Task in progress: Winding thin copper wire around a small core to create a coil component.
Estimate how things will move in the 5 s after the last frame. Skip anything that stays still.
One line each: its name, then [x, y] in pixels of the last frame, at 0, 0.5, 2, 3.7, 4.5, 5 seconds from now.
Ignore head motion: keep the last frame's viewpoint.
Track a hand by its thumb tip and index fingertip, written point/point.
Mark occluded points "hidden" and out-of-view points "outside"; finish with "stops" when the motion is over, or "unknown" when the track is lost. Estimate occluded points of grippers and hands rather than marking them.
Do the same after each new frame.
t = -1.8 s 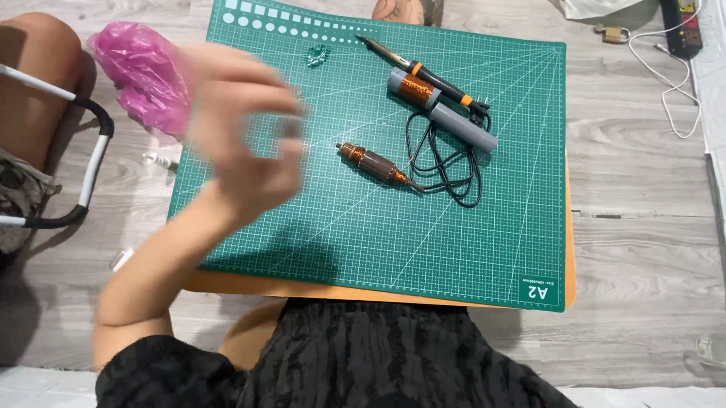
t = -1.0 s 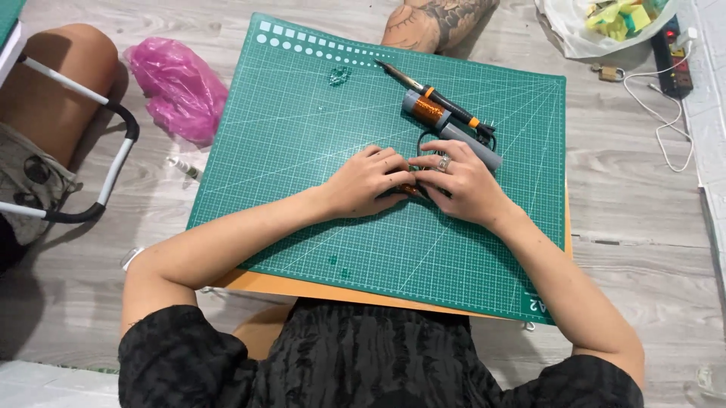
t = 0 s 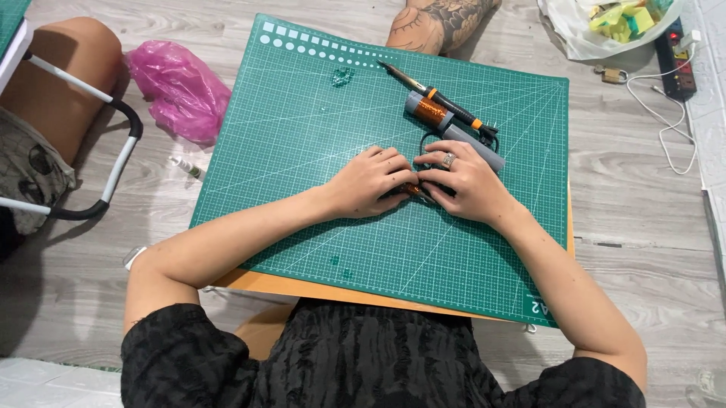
left hand: [407, 193]/[410, 180] [409, 193]/[417, 179] [410, 194]/[407, 174] [428, 197]/[432, 183] [427, 184]/[426, 172] [406, 184]/[402, 175]
right hand: [425, 180]/[420, 176] [424, 181]/[423, 180] [416, 172]/[418, 179] outside outside unknown

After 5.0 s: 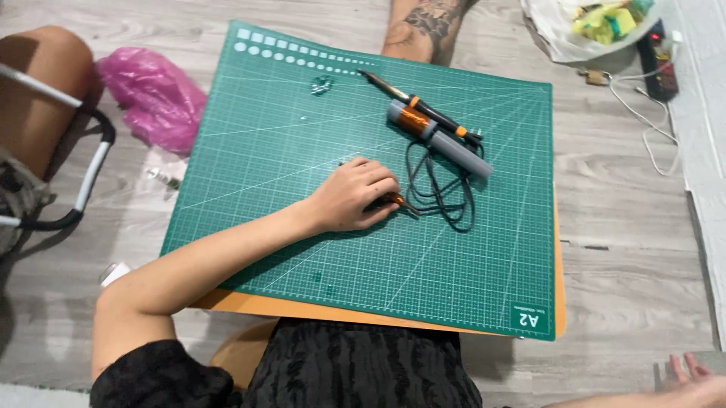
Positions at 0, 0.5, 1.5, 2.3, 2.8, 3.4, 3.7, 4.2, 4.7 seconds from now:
clear glass mug: outside outside [411, 348] [430, 361] [440, 362] [442, 362] [442, 361] [449, 368] [450, 366]

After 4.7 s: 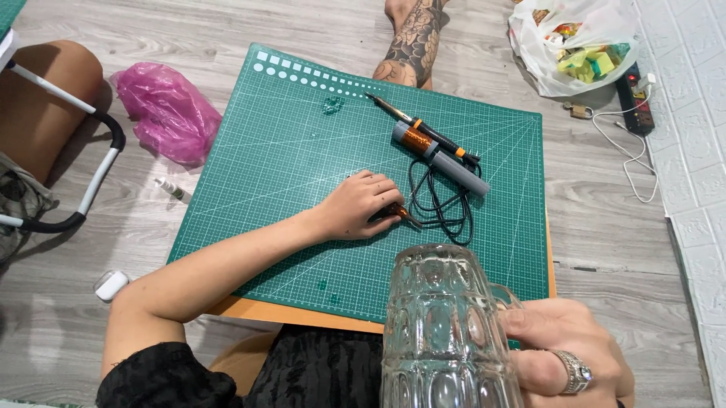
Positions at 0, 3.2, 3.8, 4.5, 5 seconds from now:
right hand: [476, 375]/[475, 376] [629, 239]/[658, 237] [416, 201]/[409, 198] [409, 201]/[410, 200] [410, 202]/[416, 204]

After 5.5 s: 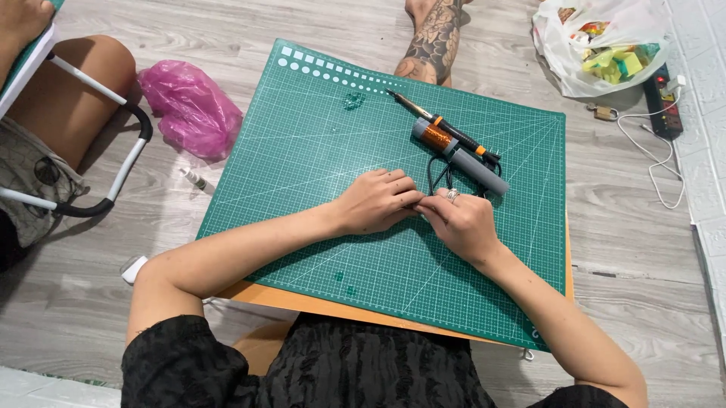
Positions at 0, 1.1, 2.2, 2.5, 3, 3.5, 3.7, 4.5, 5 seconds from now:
copper-wound motor armature: [408, 204] [403, 187] [407, 200] [407, 201] [410, 217] [413, 217] [412, 216] [407, 206] [402, 196]
left hand: [420, 209]/[414, 202] [408, 184]/[411, 187] [415, 205]/[421, 195] [419, 218]/[427, 203] [416, 231]/[430, 208] [418, 227]/[438, 206] [418, 223]/[441, 211] [414, 219]/[433, 220] [411, 203]/[424, 203]
right hand: [423, 203]/[426, 203] [428, 208]/[419, 191] [440, 196]/[429, 209] [437, 196]/[427, 196] [432, 199]/[441, 201] [434, 200]/[442, 208] [436, 204]/[442, 213] [432, 214]/[435, 216] [427, 209]/[423, 211]

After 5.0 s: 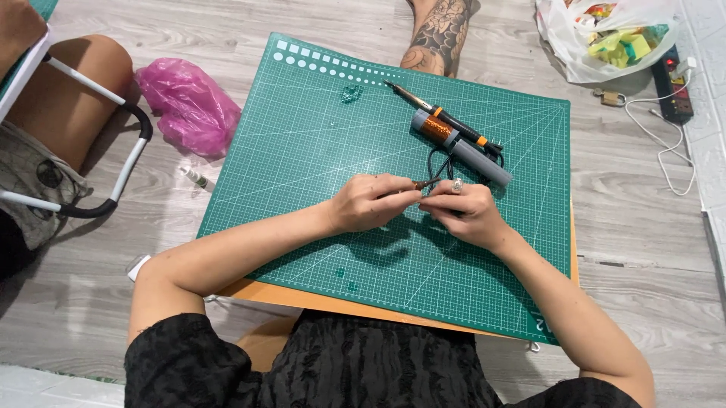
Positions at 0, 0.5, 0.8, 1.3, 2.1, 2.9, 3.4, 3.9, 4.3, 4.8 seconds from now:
copper-wound motor armature: [399, 190] [406, 205] [409, 217] [410, 209] [412, 200] [408, 190] [412, 189] [410, 184] [410, 181] [414, 190]
left hand: [409, 197]/[421, 197] [412, 224]/[427, 218] [413, 223]/[409, 219] [421, 206]/[426, 203] [408, 208]/[424, 186] [410, 198]/[421, 170] [418, 198]/[429, 175] [415, 188]/[425, 171] [414, 183]/[424, 166] [413, 197]/[429, 178]
right hand: [426, 203]/[422, 206] [429, 205]/[420, 195] [426, 214]/[422, 215] [428, 208]/[425, 204] [418, 207]/[426, 196] [426, 195]/[417, 175] [427, 191]/[424, 176] [429, 190]/[437, 150] [430, 188]/[442, 144] [431, 192]/[426, 169]

